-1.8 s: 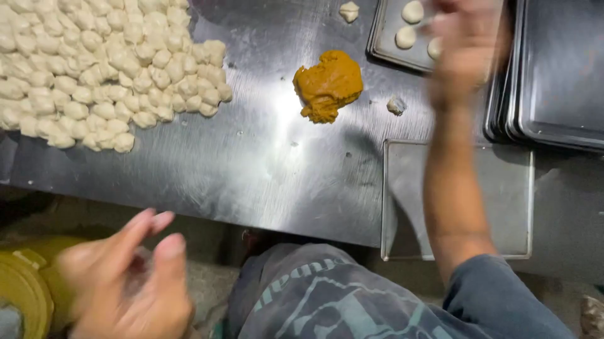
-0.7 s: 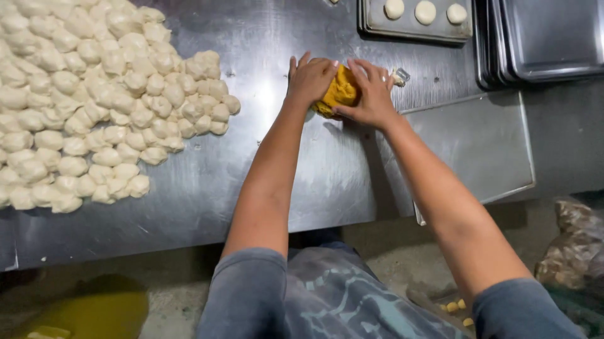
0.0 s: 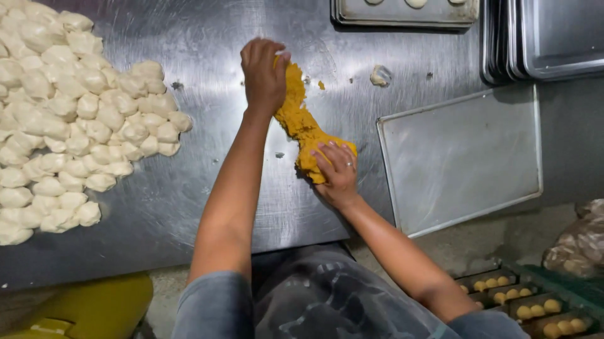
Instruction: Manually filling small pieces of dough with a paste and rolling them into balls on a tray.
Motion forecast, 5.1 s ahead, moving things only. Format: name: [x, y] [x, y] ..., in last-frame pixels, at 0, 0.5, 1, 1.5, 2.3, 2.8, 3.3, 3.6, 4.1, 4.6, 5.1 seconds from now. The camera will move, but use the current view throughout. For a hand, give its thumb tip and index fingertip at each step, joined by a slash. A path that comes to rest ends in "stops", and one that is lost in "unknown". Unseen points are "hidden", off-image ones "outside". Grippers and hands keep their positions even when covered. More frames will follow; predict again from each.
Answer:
lump of orange paste: [296, 115] [279, 56] [297, 53] stops
orange paste roll: hidden hidden [317, 118] [304, 151] [346, 174] [336, 163] [277, 179] [243, 145] [282, 174] [282, 129] [283, 168]
left hand: [289, 54]/[283, 48] [306, 90]/[306, 54] [304, 57]/[309, 29] [266, 148]/[264, 125] [343, 183]/[338, 154] [339, 168]/[323, 141] [269, 184]/[265, 155] [198, 172]/[206, 144] [298, 196]/[291, 165] [287, 134]/[266, 104] [279, 145]/[273, 138]
right hand: [312, 167]/[315, 149] [306, 87]/[330, 44] [315, 128]/[318, 103] [296, 161]/[312, 109] [331, 186]/[332, 163] [348, 163]/[341, 142] [279, 190]/[279, 176] [233, 144]/[236, 120] [284, 203]/[286, 171] [289, 139]/[291, 112] [284, 142]/[284, 139]

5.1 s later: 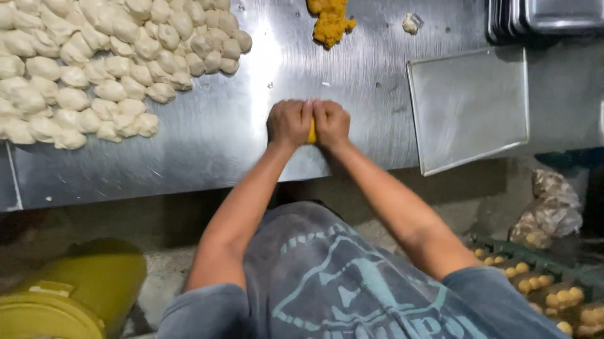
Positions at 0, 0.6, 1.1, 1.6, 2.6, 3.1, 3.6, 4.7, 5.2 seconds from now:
orange paste roll: [311, 129] [313, 110] [316, 92] [318, 132] [321, 89] [325, 124] [308, 133] [300, 133] [310, 147]
left hand: [314, 103]/[306, 98] [328, 137]/[318, 101] [325, 102]/[314, 63] [328, 108]/[317, 86] [339, 61]/[318, 22] [352, 142]/[338, 105] [333, 145]/[318, 117] [348, 142]/[330, 110] [342, 161]/[321, 126]
right hand: [317, 103]/[314, 102] [309, 133]/[321, 105] [327, 102]/[338, 78] [324, 111]/[323, 97] [342, 71]/[355, 53] [317, 146]/[320, 116] [322, 147]/[323, 120] [322, 142]/[323, 114] [350, 161]/[355, 137]

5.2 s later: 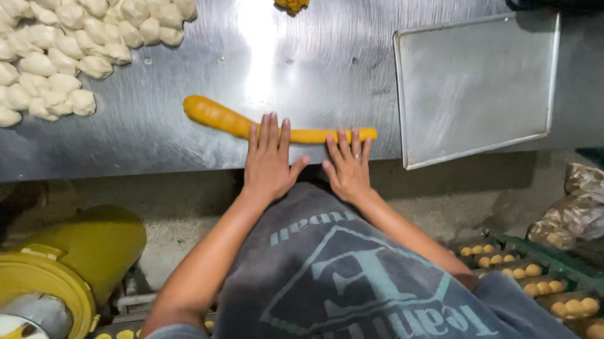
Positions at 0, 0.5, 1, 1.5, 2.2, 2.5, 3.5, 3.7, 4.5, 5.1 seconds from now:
orange paste roll: [278, 133] [272, 94] [263, 106] [266, 71] [270, 81] stops
small white dough piece: hidden hidden hidden hidden [68, 96] [268, 140] [280, 160] [290, 151] [314, 142] [213, 144]
left hand: [308, 148]/[285, 109] [300, 80]/[266, 46] [283, 87]/[260, 52] [96, 89]/[67, 58] [80, 96]/[69, 84] [262, 134]/[266, 129] [271, 159]/[272, 151] [289, 151]/[287, 143] [309, 141]/[318, 120] [204, 147]/[214, 136]
right hand: [324, 149]/[329, 122] [329, 83]/[341, 54] [310, 112]/[313, 84] [339, 81]/[352, 73] [303, 124]/[316, 109] [275, 145]/[278, 134] [350, 75]/[354, 63] [364, 82]/[361, 76] [322, 150]/[324, 124] [358, 70]/[363, 58]

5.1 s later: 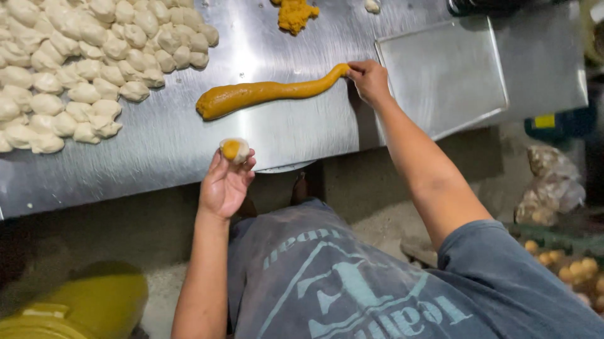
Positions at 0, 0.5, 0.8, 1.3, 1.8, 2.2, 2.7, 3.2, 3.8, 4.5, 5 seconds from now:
shallow metal baking tray: [442, 80] [442, 80] [442, 80] [442, 80] [442, 80] [442, 80] [442, 80] [442, 80] [442, 80] [432, 113] [406, 92]
small white dough piece: [234, 151] [321, 129] [345, 132] [314, 144] [354, 141] [364, 134] [355, 126] [357, 123] [357, 123] [357, 119] [350, 118]
left hand: [225, 155]/[233, 144] [313, 136]/[308, 114] [336, 139]/[338, 112] [318, 150]/[315, 125] [339, 146]/[344, 123] [361, 134]/[360, 129] [347, 128]/[347, 121] [314, 167]/[313, 151] [260, 187]/[258, 175] [353, 125]/[346, 108] [349, 118]/[338, 107]
right hand: [348, 71]/[352, 60] [361, 112]/[350, 95] [344, 137]/[336, 122] [326, 140]/[323, 130] [357, 147]/[354, 130] [360, 134]/[360, 128] [360, 130]/[359, 119] [350, 113]/[348, 109] [407, 125]/[432, 123] [433, 183]/[441, 173] [451, 150]/[453, 135]

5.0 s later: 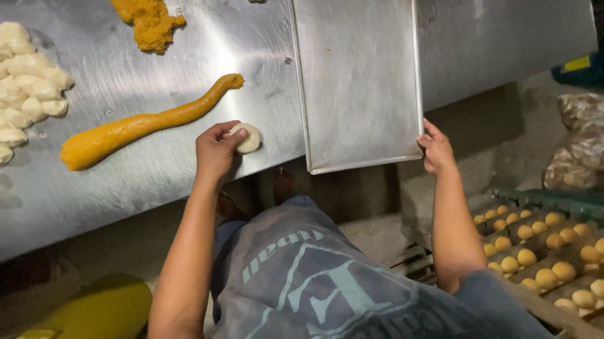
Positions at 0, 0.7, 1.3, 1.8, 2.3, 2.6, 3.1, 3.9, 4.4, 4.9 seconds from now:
shallow metal baking tray: [359, 77] [351, 95] [351, 95] [351, 95] [344, 98] [335, 95] [324, 89] stops
small white dough piece: [245, 137] [313, 48] [300, 21] [287, 10] stops
small white dough piece: hidden hidden hidden hidden hidden hidden outside [92, 184] [119, 196] [54, 230]
left hand: [247, 138]/[235, 126] [203, 190]/[188, 172] [172, 282]/[161, 285] [189, 231]/[183, 218] [176, 206]/[173, 194] [83, 191]/[79, 180] outside [71, 181]/[68, 168] [114, 197]/[119, 196] [50, 235]/[55, 218]
right hand: [419, 142]/[422, 122] [318, 53]/[309, 45] [314, 47]/[295, 15] [418, 101]/[424, 90] [410, 158]/[417, 140] [414, 159]/[428, 145] [371, 159]/[379, 144] [179, 182]/[183, 161] [182, 136]/[175, 113] [195, 94]/[182, 75]

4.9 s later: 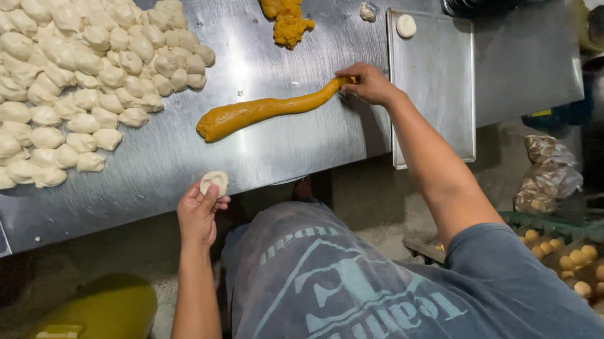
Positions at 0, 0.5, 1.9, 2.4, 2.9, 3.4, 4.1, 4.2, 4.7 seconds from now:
small white dough piece: [214, 184] [283, 161] [309, 145] [340, 143] [347, 134] [336, 139] [343, 141] [346, 138] [362, 144]
left hand: [216, 187]/[211, 174] [286, 159]/[283, 158] [307, 152]/[307, 127] [344, 139]/[343, 126] [348, 138]/[346, 124] [336, 138]/[336, 137] [310, 171]/[312, 156] [286, 179]/[286, 161] [240, 197]/[227, 176]
right hand: [344, 86]/[337, 70] [356, 112]/[357, 106] [314, 147]/[314, 133] [345, 143]/[344, 134] [355, 139]/[350, 125] [344, 140]/[341, 137] [353, 139]/[345, 131] [348, 122]/[352, 117] [363, 128]/[379, 113]

